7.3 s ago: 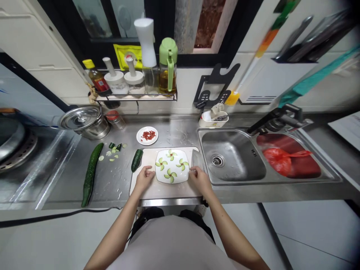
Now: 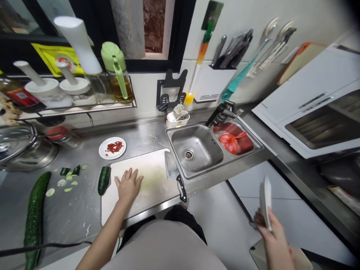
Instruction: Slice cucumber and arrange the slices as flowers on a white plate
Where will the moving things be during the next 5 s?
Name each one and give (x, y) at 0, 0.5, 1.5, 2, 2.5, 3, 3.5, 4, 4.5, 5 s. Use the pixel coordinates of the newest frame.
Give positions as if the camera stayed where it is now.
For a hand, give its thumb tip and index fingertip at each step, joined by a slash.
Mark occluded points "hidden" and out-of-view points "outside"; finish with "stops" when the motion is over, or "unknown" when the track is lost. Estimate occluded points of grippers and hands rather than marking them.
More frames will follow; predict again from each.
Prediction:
white square plate: hidden (191, 157) (148, 144) (146, 142) stops
short cucumber piece: (104, 180) (104, 180) (104, 180) (104, 180) (104, 180) (104, 180) (104, 180) (104, 172) (115, 173) (133, 182)
left hand: (140, 176)/(137, 170) (150, 168)/(151, 167) (140, 152)/(138, 147) (138, 151)/(134, 145) (137, 150)/(134, 145) (138, 149)/(134, 143) (124, 164)/(123, 159) (108, 172)/(99, 167) (118, 176)/(113, 169) (135, 184)/(134, 176)

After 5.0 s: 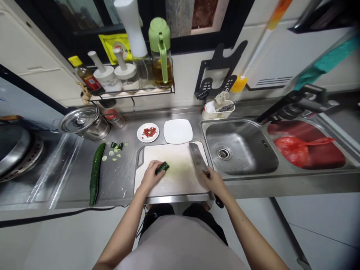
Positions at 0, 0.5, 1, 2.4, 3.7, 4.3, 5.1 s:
black-handled cleaver: (199, 162) (173, 163) (170, 166) (168, 165) (167, 165) (166, 163) (167, 162)
right hand: (201, 172)/(202, 174) (182, 173)/(182, 171) (178, 176)/(177, 174) (179, 179)/(176, 179) (177, 178)/(175, 177) (176, 175)/(173, 174) (175, 173)/(173, 173)

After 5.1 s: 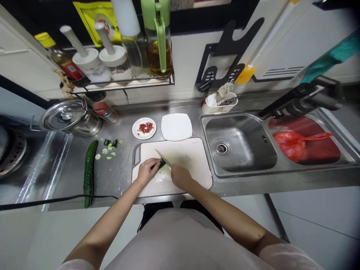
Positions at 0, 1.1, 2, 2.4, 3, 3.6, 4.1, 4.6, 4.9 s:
black-handled cleaver: (165, 160) (175, 165) (173, 172) (177, 170) (169, 163) (166, 164) (166, 164) stops
short cucumber piece: (160, 164) (153, 170) (153, 170) (153, 170) (158, 164) stops
thin cucumber slice: hidden (174, 158) (136, 152) hidden hidden hidden hidden hidden hidden
left hand: (159, 163)/(162, 161) (148, 156)/(151, 152) (132, 152)/(132, 153) unknown
right hand: (174, 172)/(172, 171) (193, 170)/(186, 160) (189, 176)/(184, 167) (192, 176)/(189, 168) (177, 172)/(177, 172) (175, 173)/(174, 171) (175, 174)/(174, 173) stops

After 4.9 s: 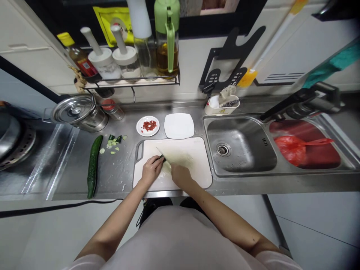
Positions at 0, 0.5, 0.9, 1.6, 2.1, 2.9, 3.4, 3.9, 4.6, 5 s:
black-handled cleaver: (166, 158) (166, 158) (167, 158) (177, 164) (175, 168) (182, 163) (183, 160) (172, 159) (168, 161) (168, 161)
short cucumber piece: (160, 160) (160, 160) (161, 160) (154, 161) (154, 165) (154, 165) (154, 165) (158, 164) stops
thin cucumber slice: hidden hidden hidden (168, 157) (167, 160) (148, 143) (149, 146) stops
left hand: (161, 162)/(164, 158) (161, 162)/(164, 158) (160, 161)/(164, 158) (162, 157)/(161, 150) (165, 158)/(164, 156) (149, 144)/(150, 139) (144, 142)/(146, 141) (160, 160)/(162, 157) stops
right hand: (175, 170)/(172, 169) (174, 169)/(172, 168) (175, 167)/(174, 167) (184, 173)/(182, 161) (185, 176)/(182, 165) (193, 174)/(193, 166) (193, 171)/(191, 166) (181, 169)/(181, 169) (177, 170)/(177, 170) (176, 171)/(176, 169)

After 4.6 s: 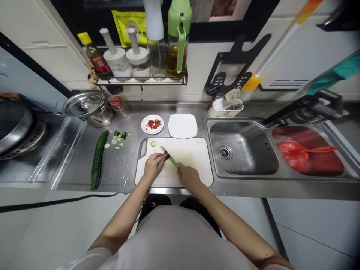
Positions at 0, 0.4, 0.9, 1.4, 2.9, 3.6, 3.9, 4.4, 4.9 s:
black-handled cleaver: (171, 159) (171, 159) (170, 158) (169, 158) (181, 160) (189, 161) stops
short cucumber piece: (164, 157) (164, 158) (164, 157) (164, 156) (151, 166) stops
thin cucumber slice: hidden hidden hidden hidden (170, 154) (172, 153) (161, 143) (155, 143) (155, 143)
left hand: (164, 159)/(167, 155) (164, 158)/(167, 156) (164, 158)/(167, 156) (164, 158)/(166, 156) (162, 152)/(163, 150) (171, 153)/(172, 151) (160, 142)/(160, 142) (153, 143)/(154, 141) (149, 142)/(150, 141)
right hand: (179, 168)/(179, 168) (179, 169)/(178, 168) (178, 169)/(177, 168) (177, 168)/(176, 167) (191, 170)/(189, 168) (197, 172)/(195, 169) (195, 170)/(194, 167) stops

